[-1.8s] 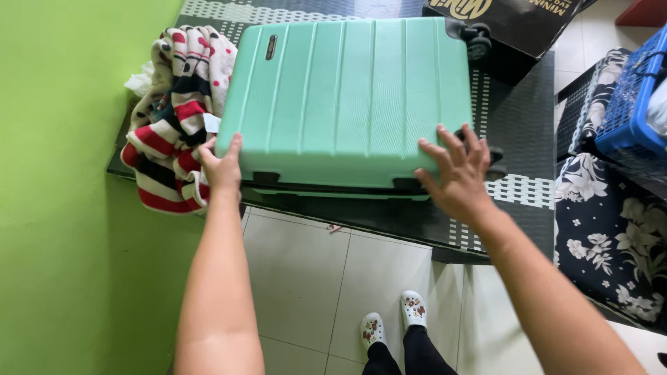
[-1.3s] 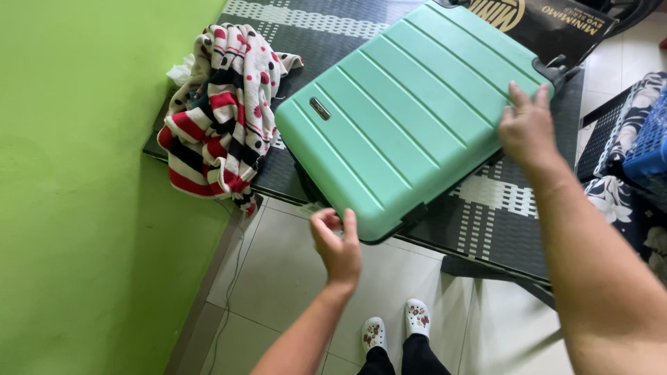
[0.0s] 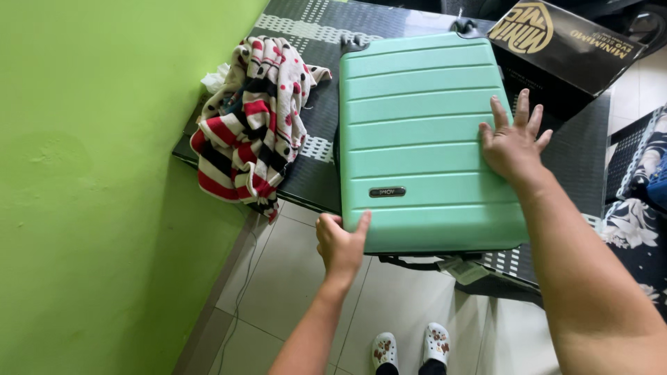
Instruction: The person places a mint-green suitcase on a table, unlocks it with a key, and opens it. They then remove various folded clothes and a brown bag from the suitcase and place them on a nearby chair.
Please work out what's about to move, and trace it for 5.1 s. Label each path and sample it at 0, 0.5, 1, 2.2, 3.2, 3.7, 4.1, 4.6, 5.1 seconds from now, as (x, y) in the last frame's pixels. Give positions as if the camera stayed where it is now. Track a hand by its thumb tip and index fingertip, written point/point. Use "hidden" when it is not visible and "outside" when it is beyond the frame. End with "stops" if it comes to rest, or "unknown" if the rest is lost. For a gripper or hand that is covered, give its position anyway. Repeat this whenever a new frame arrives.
mint-green suitcase: (427, 146) (440, 155) (470, 146) (476, 140) (470, 151) (478, 165) (473, 163) (490, 165) (486, 168)
left hand: (364, 216)/(340, 223) (365, 194)/(358, 180) (463, 208)/(429, 207) (353, 123)/(344, 146) (402, 204)/(414, 158) (419, 193)/(417, 161) (559, 186)/(555, 152) (592, 101)/(579, 72) (576, 94)/(552, 88)
right hand: (474, 131)/(488, 102) (465, 204)/(468, 176) (547, 134)/(533, 118) (464, 138)/(475, 116) (349, 215)/(355, 223) (469, 253)/(472, 260) (594, 273)/(595, 281) (623, 194)/(627, 201) (590, 133)/(595, 137)

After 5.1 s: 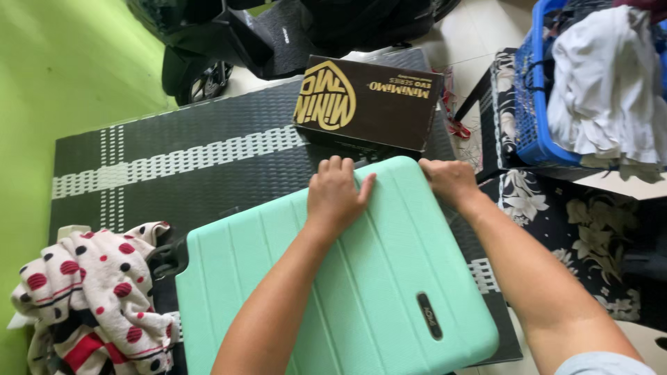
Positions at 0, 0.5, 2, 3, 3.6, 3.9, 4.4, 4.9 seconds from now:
mint-green suitcase: (339, 281) (333, 289) (294, 364) (296, 350) outside (261, 340) (254, 335) (275, 306)
left hand: (373, 176)/(350, 173) (368, 192)/(351, 167) outside/(253, 369) (241, 361)/(243, 355) (212, 362)/(214, 337) (210, 345)/(212, 336) (191, 269)/(189, 266) (217, 231)/(221, 225)
right hand: (418, 171)/(425, 172) (424, 160)/(421, 155) outside outside (175, 349)/(173, 306) (162, 314)/(161, 271) (148, 282)/(159, 265) (148, 273)/(160, 259)

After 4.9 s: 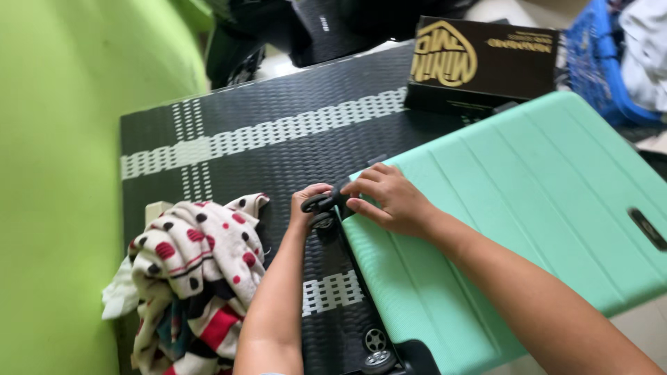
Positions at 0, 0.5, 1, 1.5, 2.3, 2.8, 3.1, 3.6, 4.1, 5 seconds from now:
mint-green suitcase: (505, 229) (552, 249) (552, 249) (514, 208) (509, 216) (513, 216) (544, 226) (554, 232) (515, 176) (439, 129)
left hand: (331, 192)/(331, 188) (305, 196)/(306, 191) (479, 307)/(474, 290) (465, 326)/(463, 314) (446, 319)/(440, 303) (444, 343)/(438, 307) (442, 354)/(430, 306) (400, 323)/(349, 293) (362, 140)/(320, 127) (248, 11)/(259, 43)
right hand: (349, 206)/(348, 195) (414, 197)/(407, 187) (621, 273)/(600, 278) (553, 282)/(530, 271) (576, 305)/(548, 295) (600, 284)/(544, 275) outside outside outside outside

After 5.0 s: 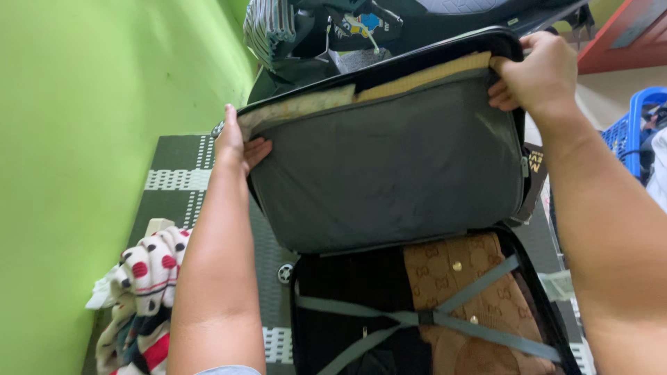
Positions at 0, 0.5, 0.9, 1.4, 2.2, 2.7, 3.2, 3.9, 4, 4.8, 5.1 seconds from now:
mint-green suitcase: (401, 240) (391, 230) (392, 233) (387, 251) stops
black zip-up jacket: (354, 318) (354, 318) (354, 318) (354, 318) (354, 318) (354, 318) (354, 318) (354, 318) (354, 318) (354, 318) (345, 300)
left hand: (228, 106)/(244, 126) (247, 134)/(256, 153) (266, 136)/(249, 135) (376, 280)/(372, 273) (411, 342)/(408, 332) (414, 350)/(406, 337) (433, 358)/(424, 345) (383, 340)/(375, 332) (330, 319)/(322, 314) outside/(322, 350) outside/(325, 350)
right hand: (498, 61)/(506, 58) (448, 59)/(452, 55) (447, 80)/(455, 81) (436, 256)/(432, 247) (423, 350)/(420, 341) (425, 353)/(420, 341) (442, 366)/(438, 348) (515, 327)/(502, 312) (558, 287)/(542, 274) outside/(386, 359) outside/(400, 367)

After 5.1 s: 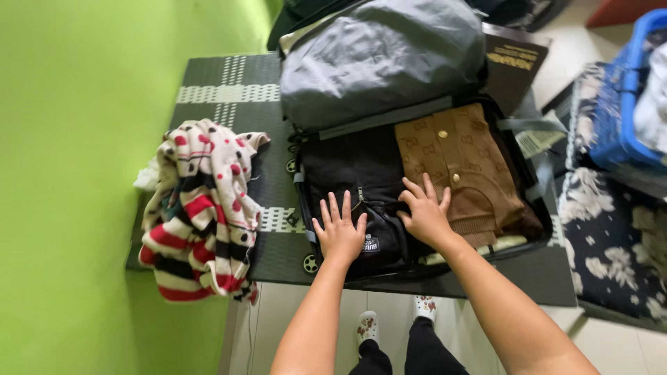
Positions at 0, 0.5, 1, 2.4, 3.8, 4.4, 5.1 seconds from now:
black zip-up jacket: (360, 198) (358, 210) (356, 197) (356, 192) (317, 167) stops
brown patterned cardigan: (459, 175) (459, 175) (459, 175) (456, 160) (458, 149) stops
floral-cushioned chair draped with pink and red clothes: (617, 245) (617, 245) (617, 245) (617, 245) (617, 245) (632, 264) (640, 280)
left hand: (365, 217)/(346, 192) (396, 280)/(386, 236) (368, 205)/(360, 194) (387, 190)/(389, 181) outside outside outside
right hand: (400, 216)/(402, 205) (412, 204)/(414, 209) (461, 176)/(459, 171) (494, 163)/(477, 164) outside outside outside

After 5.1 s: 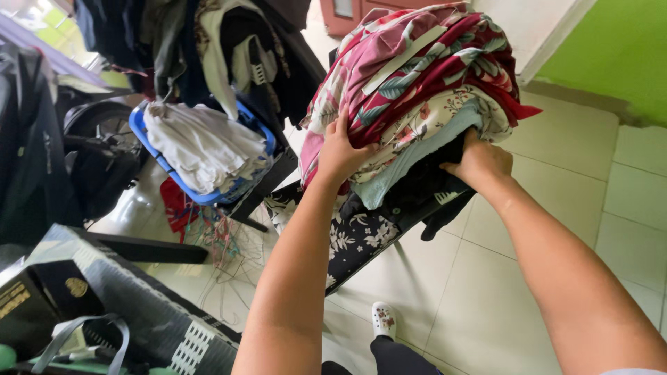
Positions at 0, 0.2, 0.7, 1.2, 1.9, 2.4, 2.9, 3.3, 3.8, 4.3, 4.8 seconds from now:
floral-cushioned chair draped with pink and red clothes: (386, 198) (391, 201) (400, 211) stops
floral-cushioned chair draped with dark clothes: (235, 99) (235, 99) (235, 99) (235, 99) (271, 69) (282, 90) (279, 88) (277, 77) (282, 68) (279, 67) (157, 111)
blue laundry basket of clothes: (201, 148) (201, 148) (201, 148) (201, 148) (201, 148) (201, 148) (201, 148) (216, 115) (222, 124) (220, 132) (139, 151)
left hand: (374, 151)/(341, 106) (381, 153)/(353, 108) (315, 178)/(297, 149) (196, 215)/(193, 211) (225, 189)/(223, 192) (257, 206)/(268, 210) (250, 197)/(257, 194) (215, 176)/(225, 181) (215, 183)/(213, 190) (210, 186)/(204, 191) (67, 234)/(44, 228)
right hand: (442, 172)/(470, 136) (454, 173)/(483, 140) (372, 124)/(387, 129) (242, 179)/(251, 172) (298, 70)/(318, 53) (317, 68)/(325, 55) (296, 64)/(301, 55) (306, 68)/(319, 58) (304, 72)/(319, 61) (307, 75)/(318, 73) (113, 194)/(110, 183)

